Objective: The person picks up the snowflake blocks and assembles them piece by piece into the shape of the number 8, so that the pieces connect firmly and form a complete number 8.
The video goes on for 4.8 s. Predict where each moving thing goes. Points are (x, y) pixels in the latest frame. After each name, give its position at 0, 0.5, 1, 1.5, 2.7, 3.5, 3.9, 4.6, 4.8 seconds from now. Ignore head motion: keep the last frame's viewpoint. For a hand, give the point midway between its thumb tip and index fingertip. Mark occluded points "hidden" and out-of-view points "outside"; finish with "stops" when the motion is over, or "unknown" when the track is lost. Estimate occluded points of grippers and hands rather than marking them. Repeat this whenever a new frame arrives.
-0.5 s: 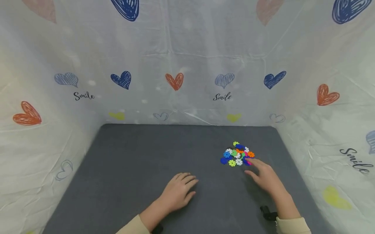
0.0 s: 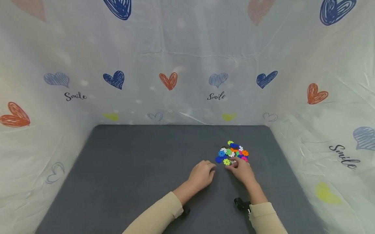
dark blue snowflake block: (219, 160) (217, 163) (203, 177) (197, 176) (194, 177) (190, 166) (185, 164) stops
yellow-green snowflake block: (227, 162) (226, 163) (221, 167) (211, 173) (200, 174) (194, 160) (191, 161) (193, 163) (194, 164)
white snowflake block: (233, 161) (233, 161) (233, 161) (233, 161) (233, 161) (234, 160) (234, 161) (204, 162) (201, 162)
left hand: (214, 170) (217, 166) (202, 175) (196, 179) (193, 178) (188, 162) (189, 163) stops
right hand: (227, 164) (226, 164) (220, 169) (209, 175) (199, 176) (227, 159) (233, 163) (204, 161) (201, 161)

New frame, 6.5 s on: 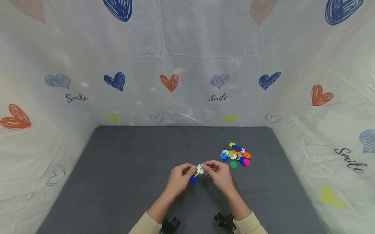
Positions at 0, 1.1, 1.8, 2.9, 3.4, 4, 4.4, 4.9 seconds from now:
dark blue snowflake block: (193, 179) (185, 177) (187, 177) (194, 184) (195, 183) (185, 179) stops
yellow-green snowflake block: (196, 174) (188, 171) (189, 170) (196, 177) (195, 176) (187, 172) stops
white snowflake block: (200, 169) (192, 167) (194, 166) (197, 170) (195, 168) stops
green snowflake block: (234, 164) (231, 163) (201, 166) (203, 165) (201, 163) stops
pink snowflake block: (247, 162) (247, 162) (247, 162) (247, 162) (248, 162) (246, 163) (243, 157) (212, 160)
right hand: (201, 166) (228, 165) (201, 167) (209, 164) (242, 161) (247, 163) (241, 160) (212, 158)

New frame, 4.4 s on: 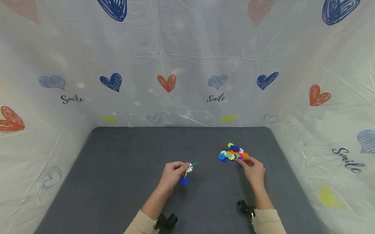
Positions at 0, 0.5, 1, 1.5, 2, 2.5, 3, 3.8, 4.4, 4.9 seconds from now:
dark blue snowflake block: (185, 181) (184, 182) (184, 182) (186, 181) (191, 184) (190, 190) (191, 191) (189, 191) (187, 192) (185, 192)
yellow-green snowflake block: (186, 174) (187, 174) (187, 175) (188, 174) (191, 178) (189, 183) (189, 185) (187, 184) stops
white snowflake block: (189, 168) (191, 169) (191, 170) (192, 168) (194, 171) (189, 177) stops
green snowflake block: (195, 164) (196, 165) (196, 166) (195, 165) (198, 167) (192, 171) stops
pink snowflake block: (241, 158) (210, 162) (203, 166) (201, 164) (203, 164) (197, 167) (194, 166) (193, 165) (195, 167) (195, 168)
dark blue snowflake block: hidden (242, 162) (242, 162) (242, 162) (242, 162) (242, 162) (240, 160) (229, 157) (203, 166) (201, 167)
right hand: (239, 160) (210, 159) (202, 163) (201, 162) (204, 162) (209, 163) (240, 158) (229, 159) (203, 166) (200, 169)

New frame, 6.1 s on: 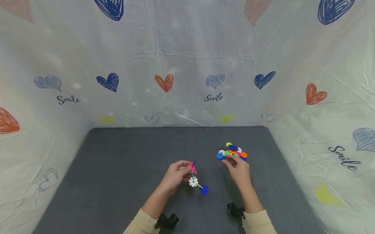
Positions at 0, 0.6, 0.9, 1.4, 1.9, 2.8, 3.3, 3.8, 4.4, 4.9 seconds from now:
dark blue snowflake block: (204, 190) (197, 190) (196, 191) (186, 194) (183, 195) (181, 195) (198, 197) (202, 201) (196, 197) (194, 198)
yellow-green snowflake block: (200, 187) (193, 186) (191, 186) (183, 187) (181, 188) (180, 188) (195, 193) (197, 197) (191, 193) (189, 194)
white snowflake block: (193, 182) (187, 181) (186, 181) (182, 180) (182, 181) (183, 181) (191, 186) (192, 192) (185, 188) (183, 188)
green snowflake block: (193, 175) (187, 174) (187, 174) (183, 174) (184, 175) (190, 179) (193, 180) (191, 186) (184, 181) (183, 182)
pink snowflake block: (193, 170) (189, 169) (189, 169) (187, 170) (188, 171) (189, 172) (195, 175) (190, 179) (184, 174) (184, 175)
dark blue snowflake block: (194, 163) (190, 162) (191, 162) (192, 164) (192, 166) (194, 168) (196, 169) (193, 173) (187, 168) (187, 169)
dark blue snowflake block: (240, 163) (240, 163) (240, 164) (220, 162) (199, 168) (199, 168) (201, 164) (196, 168) (190, 163) (189, 164)
right hand: (223, 159) (239, 163) (240, 164) (220, 164) (199, 165) (198, 165) (202, 162) (209, 159) (245, 152) (243, 156)

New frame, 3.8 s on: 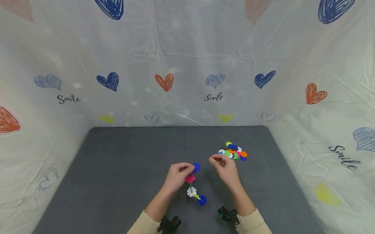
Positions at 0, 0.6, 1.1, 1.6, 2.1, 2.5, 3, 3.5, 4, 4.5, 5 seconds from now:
dark blue snowflake block: (202, 200) (196, 196) (194, 197) (189, 199) (189, 200) (187, 203) (188, 202) (189, 204) (191, 204) (201, 198) (200, 200)
yellow-green snowflake block: (197, 196) (191, 192) (189, 193) (185, 194) (185, 195) (184, 197) (185, 197) (186, 198) (187, 199) (197, 195) (194, 196)
white snowflake block: (192, 192) (185, 187) (183, 188) (180, 187) (181, 188) (180, 190) (181, 189) (181, 191) (182, 191) (191, 190) (189, 189)
green snowflake block: (191, 185) (184, 181) (183, 181) (181, 181) (181, 182) (182, 183) (182, 182) (183, 183) (183, 184) (190, 183) (188, 182)
pink snowflake block: (190, 179) (184, 174) (184, 174) (183, 174) (184, 175) (185, 177) (185, 176) (186, 177) (186, 177) (189, 175) (187, 175)
dark blue snowflake block: (193, 173) (187, 168) (187, 168) (186, 169) (188, 170) hidden hidden hidden hidden (193, 170) (192, 170)
dark blue snowflake block: (196, 167) (190, 162) (189, 163) (189, 163) (191, 164) (193, 167) (193, 166) (193, 167) (193, 168) (196, 165) (196, 164)
orange snowflake block: (244, 154) (243, 154) (242, 154) (228, 154) (205, 162) (200, 165) (199, 166) (200, 167) (200, 168) (203, 163) (201, 164)
left hand: (193, 168) (187, 163) (187, 164) (187, 164) (188, 164) (190, 166) (190, 166) (191, 166) (191, 167) (188, 163) (190, 164)
right hand: (209, 159) (245, 151) (243, 155) (228, 156) (206, 163) (199, 166) (199, 168) (199, 168) (198, 169) (202, 164) (201, 165)

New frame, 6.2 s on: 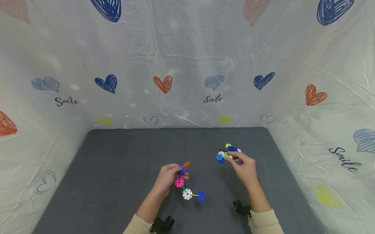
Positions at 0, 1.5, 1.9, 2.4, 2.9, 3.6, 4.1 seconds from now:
dark blue snowflake block: (201, 196) (206, 197) (206, 197) (205, 197) (194, 194) (189, 181) (203, 194)
yellow-green snowflake block: (195, 195) (200, 196) (199, 196) (198, 197) (188, 193) (185, 182) (197, 193)
pink snowflake block: (179, 183) (184, 184) (183, 184) (183, 184) (180, 178) (185, 180) (188, 182)
dark blue snowflake block: (182, 172) (187, 171) (186, 172) (186, 172) (184, 167) (189, 166) (191, 172)
orange snowflake block: (186, 165) (191, 166) (189, 165) (189, 166) (187, 163) (195, 167) (196, 169)
dark blue snowflake block: hidden (244, 162) (233, 161) (224, 160) (212, 162) (202, 166) (202, 166)
left hand: (182, 170) (186, 169) (185, 169) (185, 169) (183, 166) (189, 167) (190, 165)
right hand: (225, 157) (244, 164) (234, 159) (224, 159) (210, 162) (201, 167) (201, 164)

